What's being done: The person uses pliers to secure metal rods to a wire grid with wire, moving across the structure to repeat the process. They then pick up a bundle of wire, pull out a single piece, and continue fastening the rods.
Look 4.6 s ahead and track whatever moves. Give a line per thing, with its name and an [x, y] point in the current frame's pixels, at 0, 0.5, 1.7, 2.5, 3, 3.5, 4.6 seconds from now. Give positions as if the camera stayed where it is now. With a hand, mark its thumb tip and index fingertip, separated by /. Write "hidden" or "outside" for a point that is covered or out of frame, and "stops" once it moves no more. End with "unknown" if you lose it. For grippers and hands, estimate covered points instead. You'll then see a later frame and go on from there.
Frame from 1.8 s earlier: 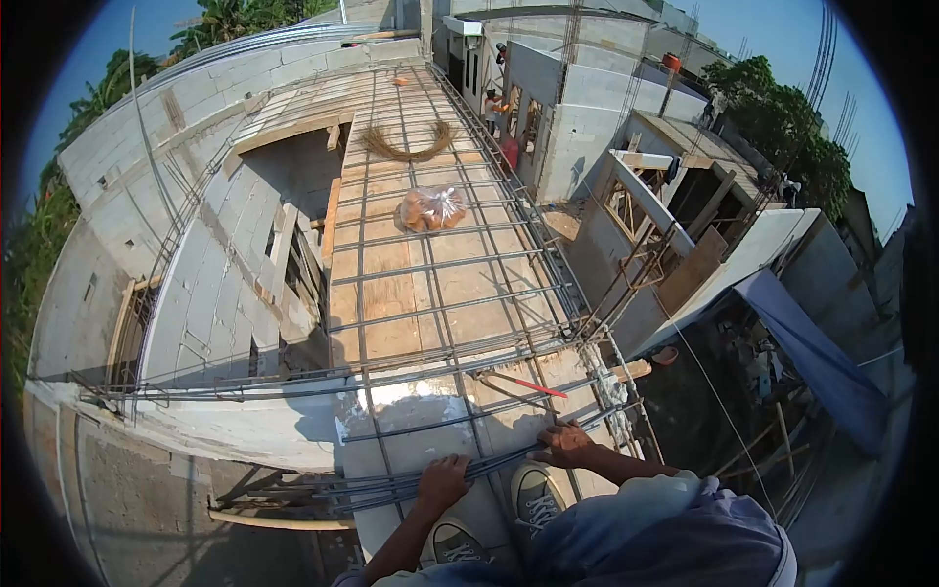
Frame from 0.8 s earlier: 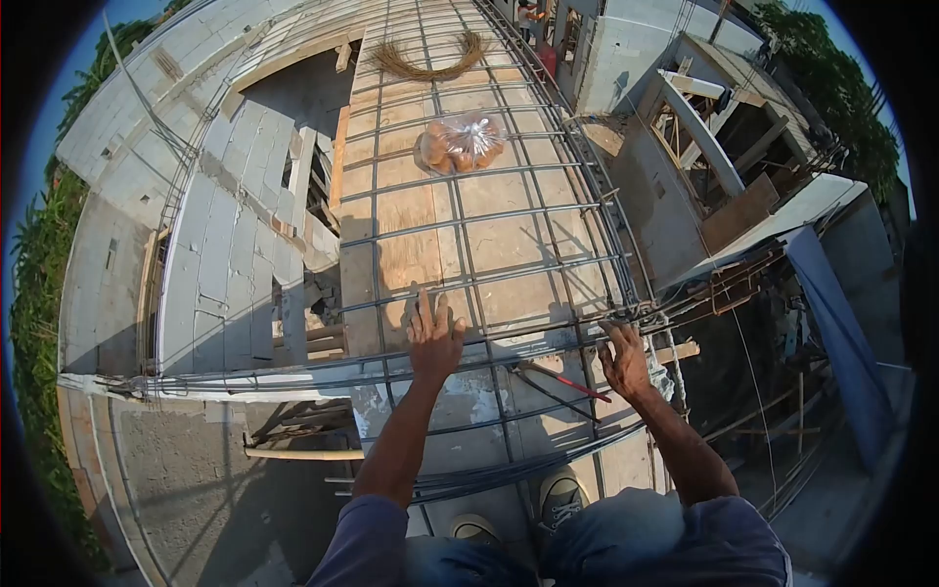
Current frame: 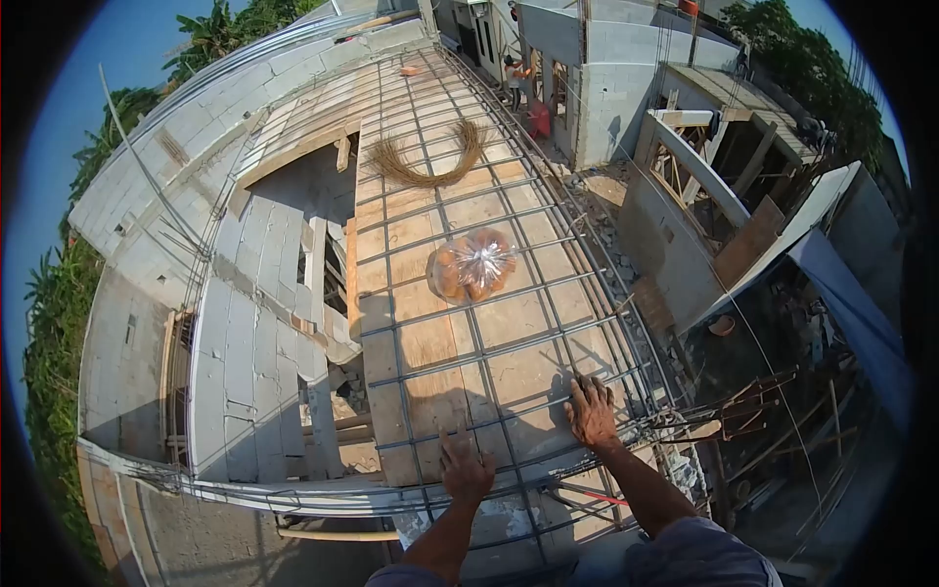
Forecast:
left hand: [485, 455]/[462, 430] [474, 496]/[449, 476] unknown
right hand: [570, 406]/[576, 380] outside/[645, 572] unknown

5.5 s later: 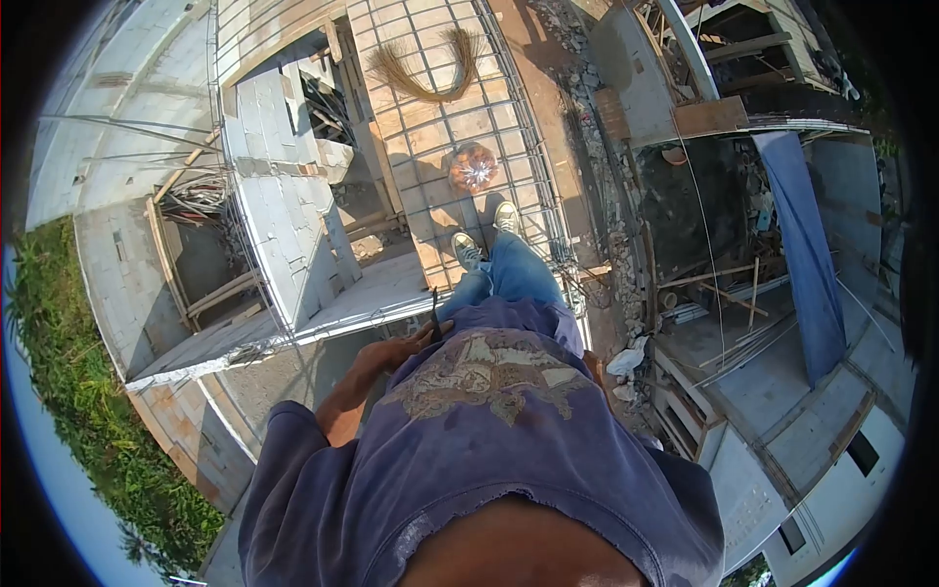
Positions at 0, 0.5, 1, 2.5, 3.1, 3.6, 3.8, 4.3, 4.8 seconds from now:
bundle of rusty tie wire: [431, 95] [431, 95] [431, 95] [411, 12] outside [437, 55] [439, 61] [471, 58] [504, 11]
single strand of tie wire: hidden hidden hidden hidden hidden hidden hidden [639, 85] [681, 58]
left hand: [414, 382]/[421, 345] [397, 252]/[395, 218] [363, 173]/[361, 168] [426, 10]/[417, 17] outside/[420, 4] [425, 66]/[424, 60] [427, 75]/[432, 66] [462, 68]/[466, 66] outside/[535, 17]
right hand: [577, 348]/[577, 343] [618, 238]/[616, 236] [532, 254]/[533, 254] [501, 200]/[515, 201] outside [571, 21]/[555, 22] [597, 32]/[585, 28] [752, 97]/[750, 94] [786, 95]/[778, 81]

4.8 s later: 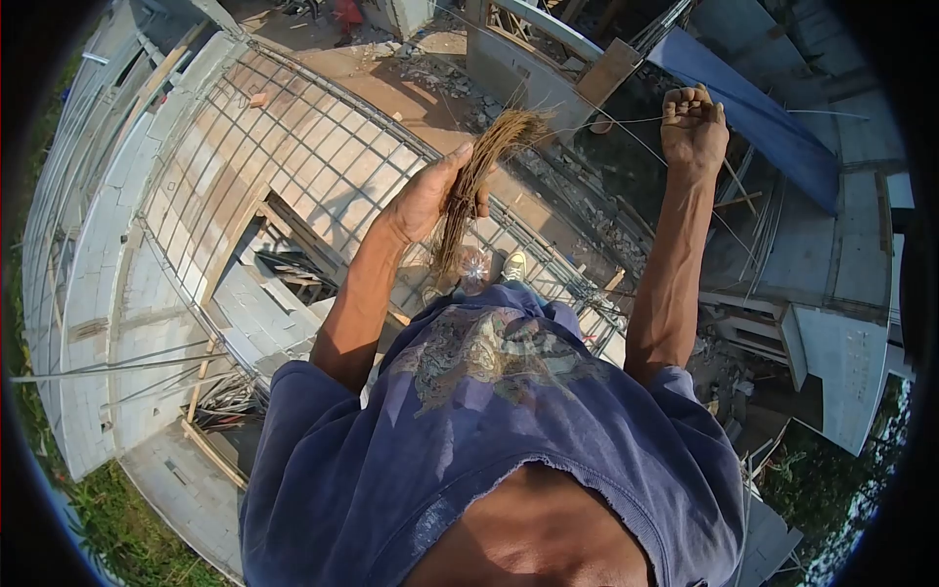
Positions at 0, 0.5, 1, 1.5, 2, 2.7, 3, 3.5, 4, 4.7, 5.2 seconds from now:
bundle of rusty tie wire: [468, 183] [488, 165] [511, 143] [514, 146] [484, 143] [390, 113] [330, 101] [191, 146] [235, 159] [325, 144] [257, 172]
single strand of tie wire: [616, 122] [573, 89] hidden hidden hidden hidden [651, 161] [784, 221] [714, 155] [423, 39] [734, 220]
left hand: [459, 144]/[496, 174] [497, 134]/[509, 153] [507, 106]/[513, 110] [509, 110]/[503, 119] [474, 101]/[475, 111] [308, 94]/[326, 83] [252, 95]/[270, 78] [138, 169]/[149, 155] [258, 143]/[254, 135] [252, 130]/[264, 121] [175, 196]/[181, 182]
right hand: [710, 97]/[699, 89] [628, 87]/[614, 84] [541, 146]/[541, 141] [536, 128]/[537, 136] [508, 143]/[515, 139] [598, 139]/[594, 137] [655, 156]/[661, 160] [810, 253]/[808, 242] [271, 94]/[275, 109] [471, 68]/[446, 75] [786, 209]/[781, 197]

